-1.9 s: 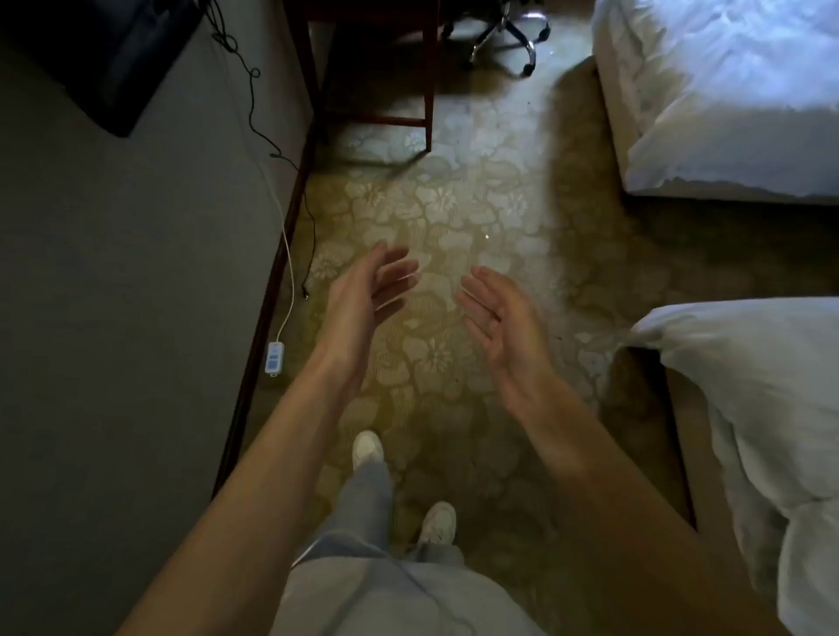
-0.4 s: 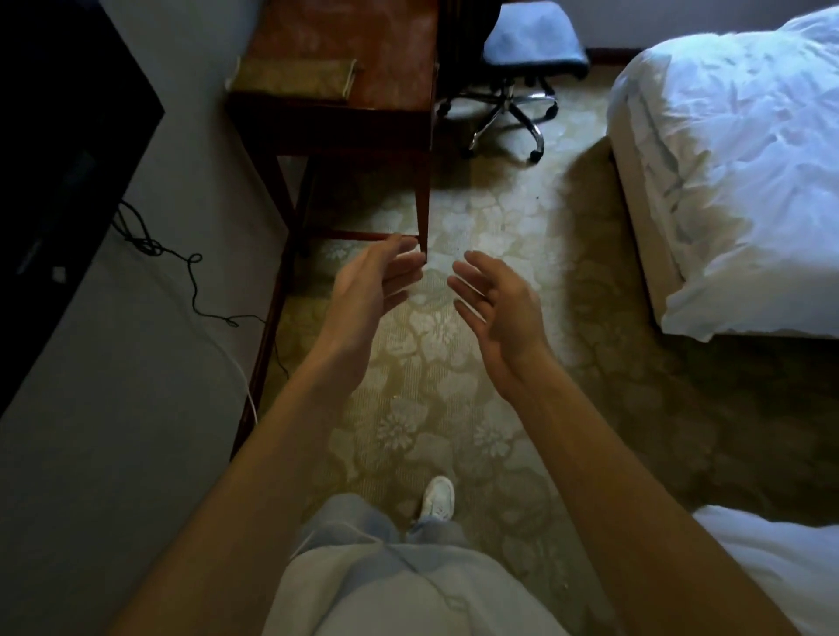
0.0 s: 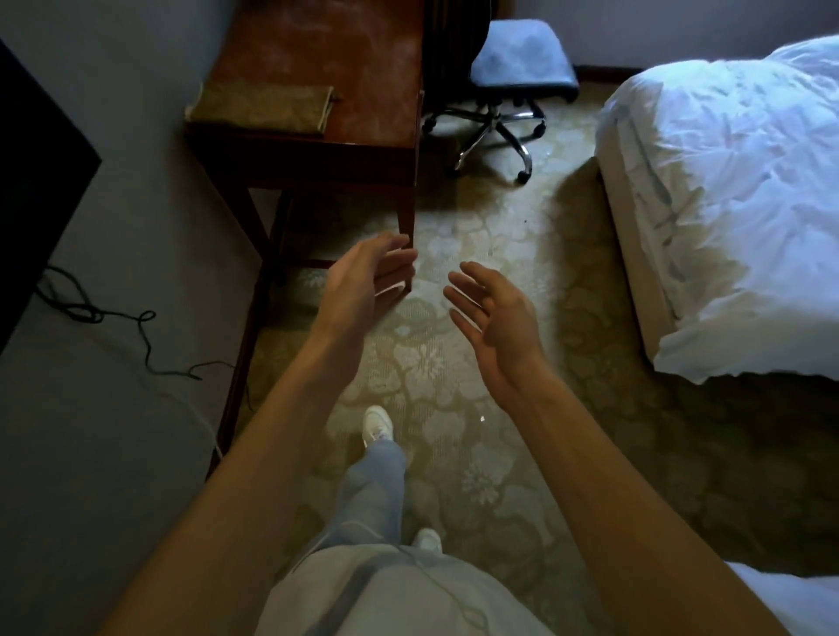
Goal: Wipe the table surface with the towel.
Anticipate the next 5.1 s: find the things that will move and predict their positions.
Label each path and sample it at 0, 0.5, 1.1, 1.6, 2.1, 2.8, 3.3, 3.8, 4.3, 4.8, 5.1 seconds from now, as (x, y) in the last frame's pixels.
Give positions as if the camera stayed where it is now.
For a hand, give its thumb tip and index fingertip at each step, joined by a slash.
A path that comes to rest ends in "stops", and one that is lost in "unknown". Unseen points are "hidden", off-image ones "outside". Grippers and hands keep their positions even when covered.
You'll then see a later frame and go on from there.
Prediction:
brown folded towel: (260, 108) (260, 108) (260, 108) (260, 108) (260, 108) (260, 108) (260, 108) (262, 107) (263, 134) (267, 137) (275, 135)
left hand: (388, 236)/(411, 244) (410, 59)/(431, 79) outside/(496, 6) outside outside outside (317, 22)/(314, 32) (292, 78)/(286, 93) (306, 121)/(274, 119) (317, 109)/(283, 120) (283, 93)/(278, 108)
right hand: (470, 270)/(458, 269) (477, 107)/(468, 115) (534, 25)/(525, 33) outside outside outside outside (305, 53)/(288, 57) (295, 109)/(276, 97) (310, 113)/(282, 102) (300, 103)/(276, 96)

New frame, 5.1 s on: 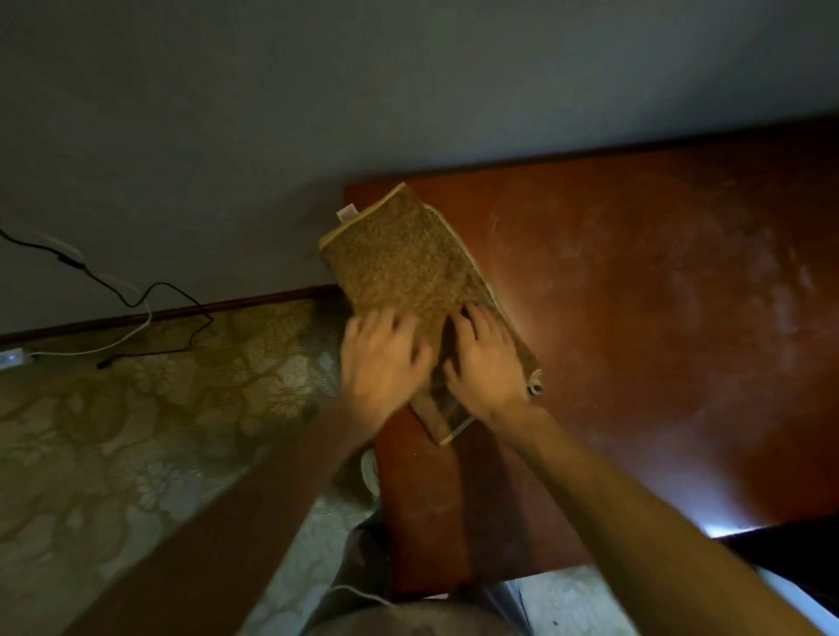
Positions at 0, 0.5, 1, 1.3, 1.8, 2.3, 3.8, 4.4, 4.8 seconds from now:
brown folded towel: (426, 306) (432, 292) (433, 248) (433, 237) (435, 227) (443, 307) (530, 488) (531, 359) (531, 314)
left hand: (424, 339)/(414, 327) (430, 285)/(441, 245) (425, 230)/(422, 190) (423, 218)/(417, 174) (422, 223)/(414, 175) (430, 317)/(409, 267) (548, 519)/(522, 465) (550, 363)/(522, 317) (548, 306)/(519, 262)
right hand: (444, 357)/(455, 306) (420, 333)/(445, 288) (434, 269)/(443, 221) (443, 253)/(442, 201) (434, 229)/(446, 185) (441, 328)/(449, 277) (580, 518)/(578, 460) (577, 358)/(574, 307) (572, 303)/(567, 253)

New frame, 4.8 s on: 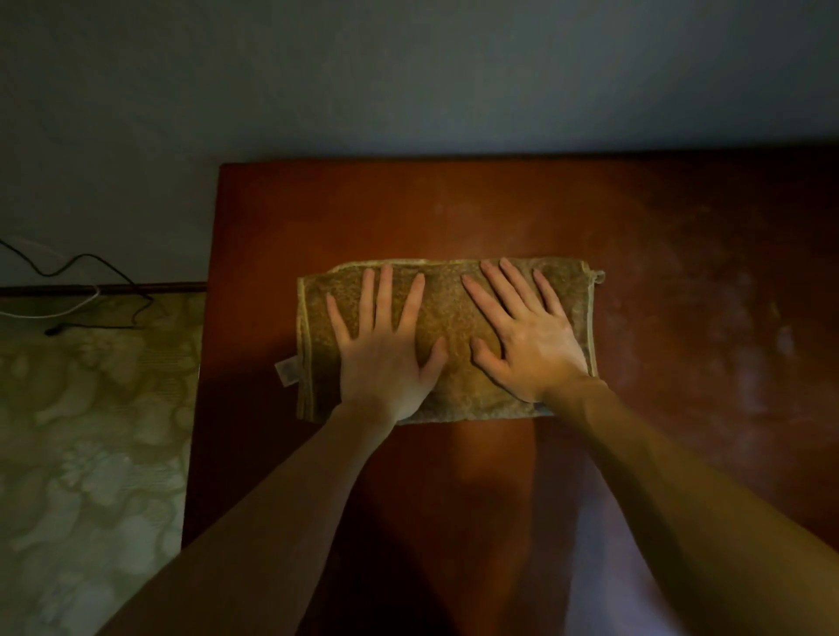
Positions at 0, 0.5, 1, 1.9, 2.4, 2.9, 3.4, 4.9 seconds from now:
brown folded towel: (447, 341) (455, 267) (458, 215) (451, 200) (440, 306) (411, 481) (432, 567) (567, 377)
left hand: (441, 336)/(413, 277) (450, 262)/(422, 205) (449, 210)/(426, 155) (451, 193)/(428, 139) (443, 304)/(420, 241) (415, 478)/(418, 401) (433, 570)/(465, 492) (557, 382)/(539, 316)
right hand: (474, 336)/(474, 273) (481, 261)/(477, 201) (483, 213)/(481, 157) (482, 195)/(481, 140) (466, 316)/(479, 254) (428, 502)/(471, 447) (446, 604)/(501, 555) (599, 371)/(599, 307)

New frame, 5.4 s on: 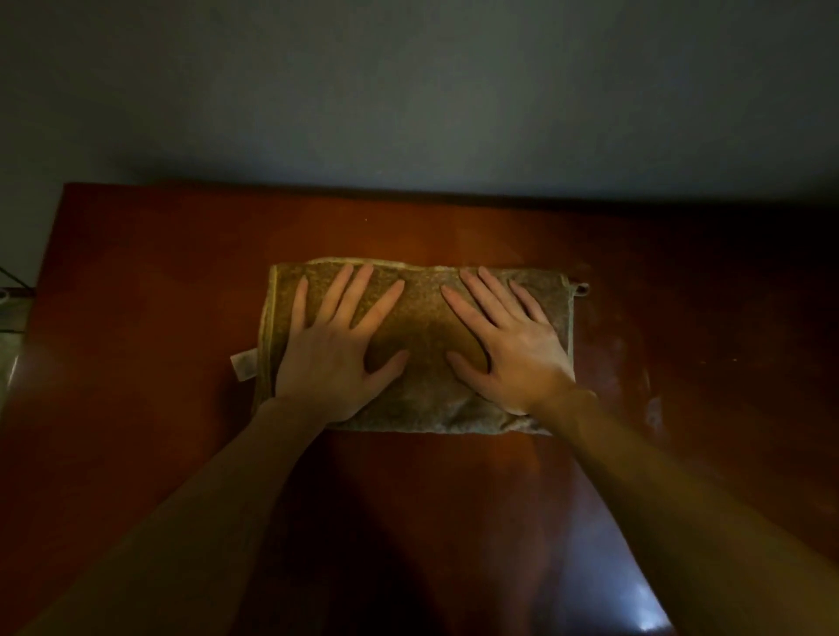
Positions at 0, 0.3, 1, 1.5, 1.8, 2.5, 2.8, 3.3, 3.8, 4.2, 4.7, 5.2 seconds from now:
brown folded towel: (419, 348) (429, 305) (448, 292) (466, 303) (505, 337) (525, 441) (528, 500) (542, 608) (589, 614) (603, 599) (632, 555) (648, 535)
left hand: (406, 349)/(394, 280) (418, 296)/(425, 231) (467, 245)/(427, 187) (508, 249)/(493, 184) (577, 301)/(602, 229) (600, 444)/(676, 397) (601, 494)/(677, 444) (624, 591)/(676, 508) (660, 574)/(657, 471) (574, 545)/(650, 518) (616, 529)/(662, 471) (614, 528)/(626, 452)
right hand: (452, 348)/(454, 283) (459, 317)/(479, 257) (469, 315)/(512, 274) (471, 336)/(524, 280) (487, 356)/(552, 330) (455, 470)/(521, 446) (460, 537)/(523, 507) outside/(549, 620) outside/(647, 631) outside (689, 579)/(766, 592) (704, 534)/(772, 507)

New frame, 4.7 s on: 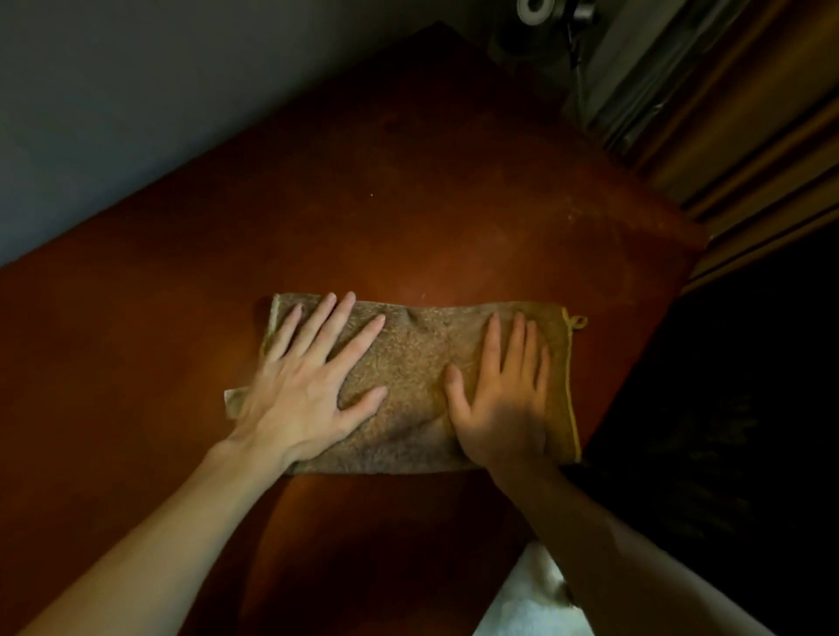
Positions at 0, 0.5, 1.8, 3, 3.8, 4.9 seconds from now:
brown folded towel: (413, 388) (413, 364) (329, 229) (363, 190) (456, 220) (514, 264)
left hand: (381, 383)/(375, 313) (383, 383)/(346, 325) (303, 220)/(264, 175) (344, 108)/(294, 85) (499, 167)/(483, 123) (543, 205)/(519, 156)
right hand: (457, 364)/(504, 323) (442, 325)/(465, 268) (354, 198)/(358, 150) (368, 204)/(359, 159) (441, 254)/(466, 206) (520, 307)/(531, 259)

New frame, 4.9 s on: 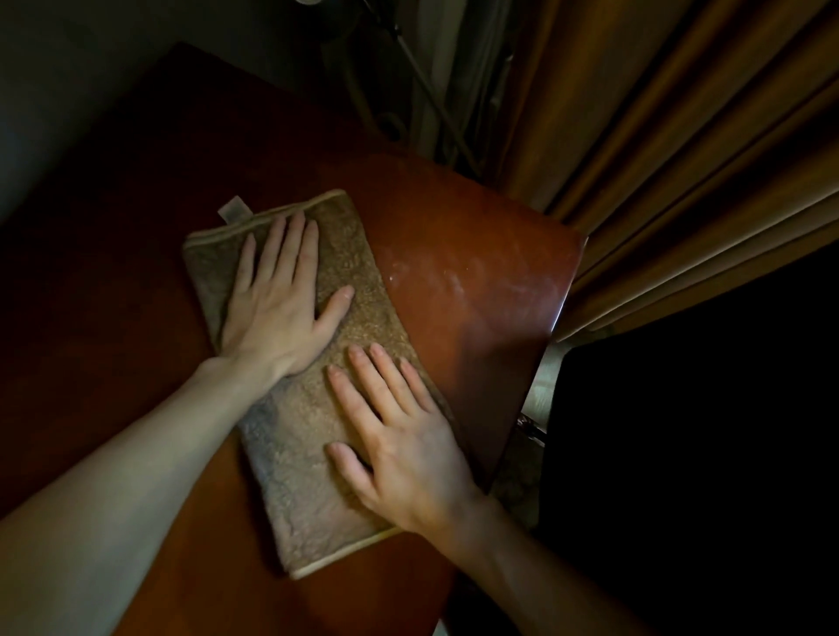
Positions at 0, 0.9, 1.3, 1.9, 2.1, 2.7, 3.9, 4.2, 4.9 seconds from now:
brown folded towel: (321, 378) (386, 351) (393, 338) (420, 311) (425, 299) (434, 290) (208, 174) (179, 152) (154, 134)
left hand: (345, 282)/(304, 220) (379, 287)/(299, 248) (378, 309)/(382, 236) (397, 279)/(367, 218) (398, 274)/(361, 220) (397, 326)/(420, 257) (186, 196)/(178, 141) (155, 168)/(145, 113) (133, 132)/(111, 90)
right hand: (336, 438)/(340, 365) (460, 384)/(424, 329) (434, 355)/(478, 296) (466, 300)/(479, 238) (469, 286)/(474, 223) (465, 250)/(523, 215) (217, 114)/(258, 68) (185, 93)/(218, 46) (145, 78)/(142, 32)

